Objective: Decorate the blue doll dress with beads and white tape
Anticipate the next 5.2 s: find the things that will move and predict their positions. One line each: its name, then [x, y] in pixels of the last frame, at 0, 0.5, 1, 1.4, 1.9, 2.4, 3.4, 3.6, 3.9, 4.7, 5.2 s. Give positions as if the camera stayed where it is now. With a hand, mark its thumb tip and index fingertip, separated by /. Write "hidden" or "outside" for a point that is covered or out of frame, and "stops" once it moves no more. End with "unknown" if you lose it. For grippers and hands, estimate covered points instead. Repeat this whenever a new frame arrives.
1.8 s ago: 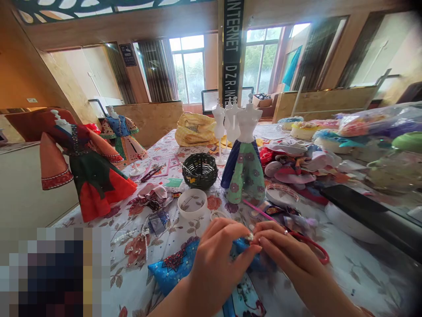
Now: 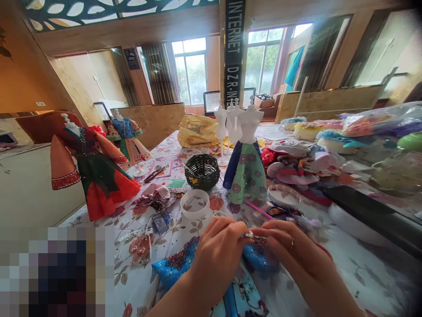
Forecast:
small white bead piece: [250, 234] [248, 231] [242, 231] [238, 229] [234, 222] [240, 228] [232, 221] [234, 219] [231, 217] [223, 212] [222, 213]
left hand: [249, 234]/[250, 235] [247, 231]/[248, 234] [246, 231]/[242, 234] [246, 231]/[237, 231] [243, 225]/[237, 225] [244, 228]/[243, 230] [234, 221]/[236, 222] [234, 221]/[235, 221] [237, 220]/[231, 217] [245, 221]/[227, 218] [244, 219]/[228, 216]
right hand: [267, 240]/[261, 231] [267, 245]/[260, 232] [265, 252]/[257, 239] [270, 246]/[264, 234] [273, 231]/[266, 223] [270, 231]/[261, 226] [271, 245]/[256, 228] [272, 243]/[255, 225] [273, 239]/[258, 224] [272, 241]/[258, 226] [263, 255]/[249, 233]

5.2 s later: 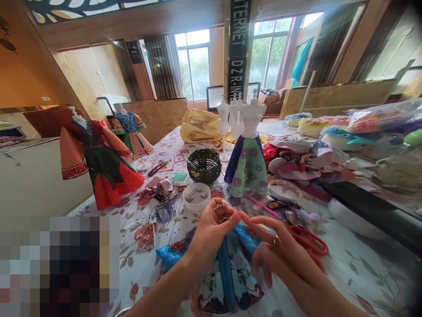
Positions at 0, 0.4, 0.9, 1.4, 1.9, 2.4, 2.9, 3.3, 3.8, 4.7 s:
small thread snips: [274, 223] [273, 223] [273, 222] [287, 220] hidden hidden hidden hidden hidden hidden
small white bead piece: [222, 203] [220, 203] [221, 205] [237, 214] [243, 227] [229, 204] [226, 205] [230, 213] [230, 214] [221, 204]
left hand: [243, 209]/[228, 207] [242, 208]/[225, 205] [242, 209]/[225, 207] [261, 228]/[240, 217] [264, 237]/[246, 232] [247, 214]/[231, 207] [240, 210]/[227, 209] [243, 214]/[236, 215] [234, 212]/[234, 217] [245, 218]/[224, 206]
right hand: [259, 242]/[248, 222] [259, 241]/[248, 221] [266, 228]/[257, 214] [263, 228]/[273, 214] [269, 233]/[276, 227] [268, 230]/[270, 222] [255, 242]/[256, 212] [256, 246]/[252, 210] [261, 243]/[252, 209] [253, 228]/[252, 221]

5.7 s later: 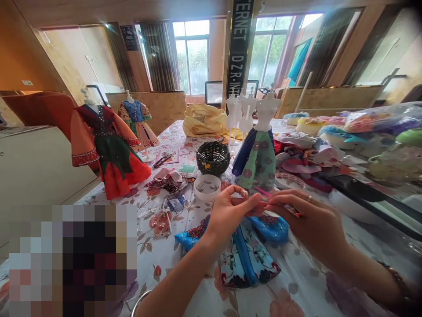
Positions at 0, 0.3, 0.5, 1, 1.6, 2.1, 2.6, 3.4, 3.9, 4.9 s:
blue floral doll dress: [241, 248] [241, 248] [241, 248] [241, 248] [243, 250] [246, 252] [249, 254] [251, 257] [251, 259] [252, 264]
small thread snips: [293, 210] hidden hidden hidden [264, 214] [274, 217] hidden hidden hidden hidden
left hand: [263, 193]/[247, 196] [255, 188]/[247, 197] [252, 189]/[245, 197] [239, 207]/[232, 193] [240, 219]/[239, 204] [246, 222]/[240, 200] [252, 226]/[244, 201] [253, 224]/[245, 202] [253, 225]/[246, 203] [254, 229]/[247, 207]
right hand: [269, 204]/[271, 205] [265, 207]/[266, 209] [262, 208]/[263, 214] [246, 212]/[250, 217] [244, 218]/[249, 223] [249, 218]/[255, 225] [254, 219]/[258, 225] [253, 216]/[257, 226] [252, 217]/[256, 226] [250, 222]/[255, 229]

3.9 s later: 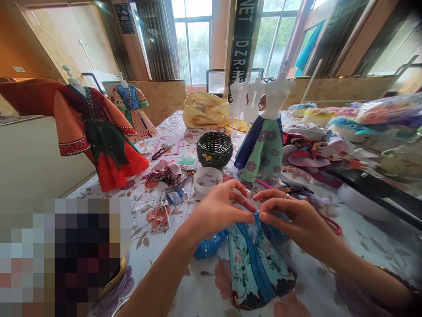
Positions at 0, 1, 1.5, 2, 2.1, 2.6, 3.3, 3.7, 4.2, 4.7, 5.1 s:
blue floral doll dress: [255, 257] [254, 262] [258, 265] [259, 263] [259, 262] [259, 262] [260, 264] [259, 258] [258, 259] [255, 261] [253, 262]
left hand: [258, 222]/[250, 198] [258, 226]/[251, 202] [261, 229]/[256, 203] [258, 227]/[250, 199] [258, 227]/[251, 200] [259, 230]/[250, 199] [259, 232]/[250, 199] [257, 225]/[249, 198] [264, 227]/[252, 201] [261, 229]/[248, 202] [262, 231]/[245, 205]
right hand: [257, 213]/[260, 222] [254, 218]/[260, 225] [255, 222]/[271, 220] [259, 214]/[262, 214] [258, 215]/[260, 214] [258, 216]/[261, 216] [258, 219]/[263, 218] [261, 213]/[260, 213] [259, 214]/[259, 214] [258, 216]/[259, 215] [256, 214]/[256, 214]

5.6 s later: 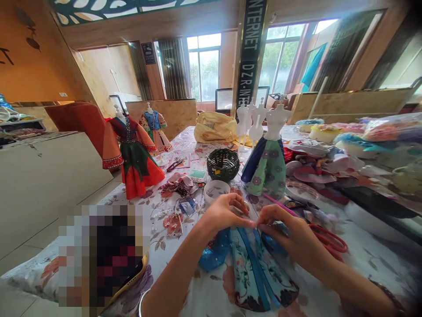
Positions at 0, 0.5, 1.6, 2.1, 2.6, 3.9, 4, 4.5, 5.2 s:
blue floral doll dress: [255, 260] [256, 261] [263, 261] stops
white tape roll: [216, 192] [220, 190] [269, 200] stops
small thread snips: hidden hidden [309, 220] [304, 216] hidden hidden hidden [319, 219] hidden
left hand: [259, 226]/[246, 208] [230, 202]/[227, 188] [283, 222]/[256, 196] [289, 229]/[255, 191] [283, 213]/[257, 189] [287, 222]/[270, 209] stops
right hand: [259, 222]/[260, 222] [261, 222]/[257, 221] [285, 207]/[282, 210] [293, 218]/[284, 220] [295, 229]/[284, 222] [298, 206]/[294, 210] [298, 206]/[294, 210] [299, 207]/[294, 211] [303, 207]/[295, 214]

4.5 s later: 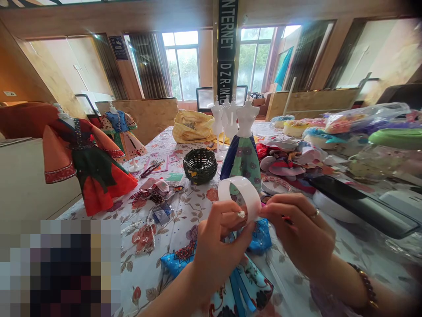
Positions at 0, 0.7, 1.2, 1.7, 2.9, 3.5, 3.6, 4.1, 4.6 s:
white tape roll: [239, 201] [241, 202] [239, 202] [238, 200] [231, 203] stops
small white bead piece: [242, 214] [243, 214] [241, 214] [247, 221] [241, 209] [239, 208] [243, 212] stops
left hand: [257, 226]/[240, 214] [258, 227]/[242, 215] [256, 226]/[241, 215] [250, 226]/[244, 220] [245, 219]/[239, 211] [242, 217]/[238, 211] stops
right hand: [268, 208]/[263, 213] [272, 207]/[264, 216] [270, 210]/[260, 213] [266, 206]/[262, 216] [253, 203]/[257, 207] [251, 204]/[250, 206] [251, 204]/[248, 205] [253, 204]/[248, 203] [255, 204]/[251, 206]

